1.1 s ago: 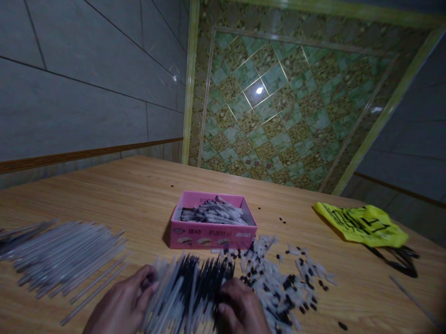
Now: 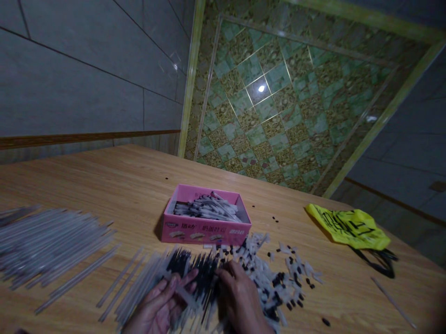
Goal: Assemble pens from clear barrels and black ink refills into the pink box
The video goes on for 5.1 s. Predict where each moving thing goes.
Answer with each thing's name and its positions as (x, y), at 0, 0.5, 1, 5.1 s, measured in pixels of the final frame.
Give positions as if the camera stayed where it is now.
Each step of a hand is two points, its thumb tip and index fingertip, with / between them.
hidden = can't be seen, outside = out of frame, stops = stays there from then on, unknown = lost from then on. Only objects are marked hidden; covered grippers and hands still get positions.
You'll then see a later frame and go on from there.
clear pen barrel: (180, 290) (178, 291) (178, 291) (184, 302)
black ink refill: hidden hidden (224, 273) (228, 313)
left hand: (185, 285)/(179, 279) (179, 282)/(175, 275) (180, 283)/(176, 275) (184, 302)/(178, 293)
right hand: (226, 289)/(213, 278) (224, 288)/(218, 287) (225, 294)/(216, 298) (243, 320)/(234, 322)

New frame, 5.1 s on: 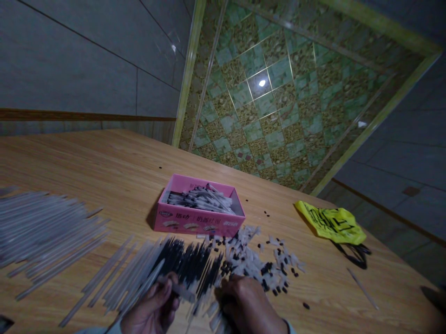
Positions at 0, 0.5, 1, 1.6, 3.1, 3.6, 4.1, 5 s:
clear pen barrel: (177, 289) (174, 277) (174, 278) (173, 281) (172, 279) (170, 279) (187, 281) (186, 289)
black ink refill: (219, 299) (205, 281) (204, 283) hidden hidden hidden hidden hidden
translucent pen cap: hidden hidden hidden hidden hidden hidden (216, 267) (210, 277)
left hand: (177, 288)/(172, 280) (180, 277)/(169, 274) (181, 274)/(171, 275) (179, 277)/(173, 280) (178, 275)/(173, 276) (174, 274)/(182, 266) (184, 284)/(188, 279) unknown
right hand: (233, 305)/(225, 306) (211, 277)/(209, 281) (210, 286)/(210, 283) (208, 288)/(208, 286) unknown

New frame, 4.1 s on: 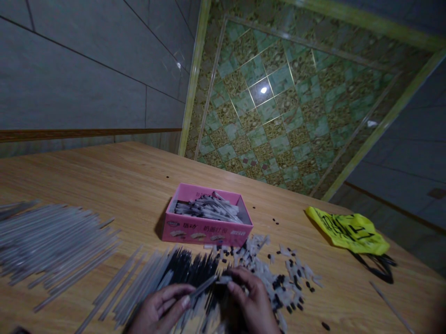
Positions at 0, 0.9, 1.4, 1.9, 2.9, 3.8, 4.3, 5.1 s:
clear pen barrel: (195, 294) (194, 304) (190, 310) (200, 281) hidden hidden hidden hidden
translucent pen cap: (224, 280) (219, 290) (213, 300) (223, 274) hidden hidden hidden hidden
clear pen barrel: hidden hidden hidden hidden (151, 277) (179, 300) (184, 299) (182, 297)
right hand: (230, 282)/(225, 275) (224, 291)/(216, 289) (223, 294)/(218, 305) (234, 263)/(232, 271) (235, 306)/(227, 305) (240, 286)/(231, 289) (244, 287)/(237, 291) (209, 316)/(208, 321)

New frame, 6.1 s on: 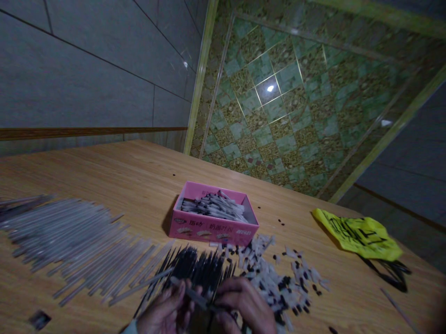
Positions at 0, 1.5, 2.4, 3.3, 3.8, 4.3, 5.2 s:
clear pen barrel: (190, 293) (186, 287) (184, 285) (184, 290) (183, 286) (184, 286) (174, 274)
black ink refill: (215, 309) (216, 298) hidden hidden hidden hidden hidden
left hand: (191, 286)/(187, 282) (194, 283)/(184, 281) (191, 282)/(182, 278) (194, 287)/(187, 287) (190, 283)/(184, 283) (191, 281)/(184, 281) (183, 271)/(173, 268)
right hand: (225, 313)/(220, 305) (219, 304)/(215, 299) (221, 300)/(220, 297) (217, 300)/(217, 306) (214, 302)/(215, 305) (216, 296)/(215, 314) (202, 281)/(202, 273)

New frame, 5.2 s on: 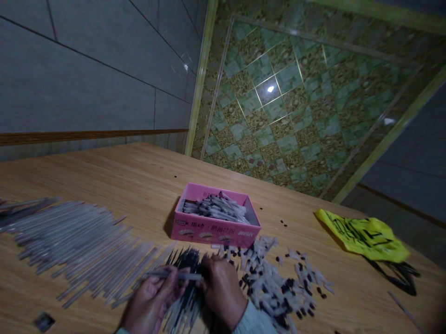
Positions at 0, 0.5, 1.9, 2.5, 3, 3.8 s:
clear pen barrel: (176, 276) (179, 279) (184, 285) (176, 276) (178, 278) (182, 282)
left hand: (185, 273)/(175, 270) (187, 276)/(179, 273) (191, 281)/(185, 281) (185, 275)/(177, 271) (187, 277)/(179, 273) (192, 281)/(183, 276)
right hand: (204, 283)/(204, 275) (216, 293)/(220, 294) (213, 302)/(213, 298) (222, 303)/(214, 301) (198, 310)/(194, 291) (217, 300)/(218, 296)

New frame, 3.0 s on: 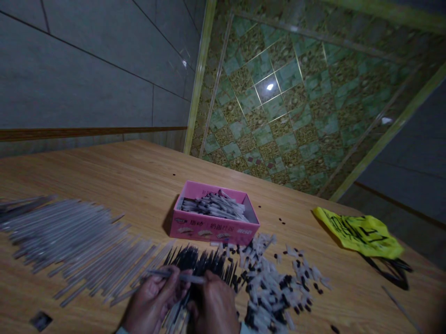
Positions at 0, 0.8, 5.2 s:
clear pen barrel: (178, 276) (182, 281) (201, 298)
right hand: (197, 308)/(194, 289) (217, 297)/(217, 294) (228, 288)/(221, 287)

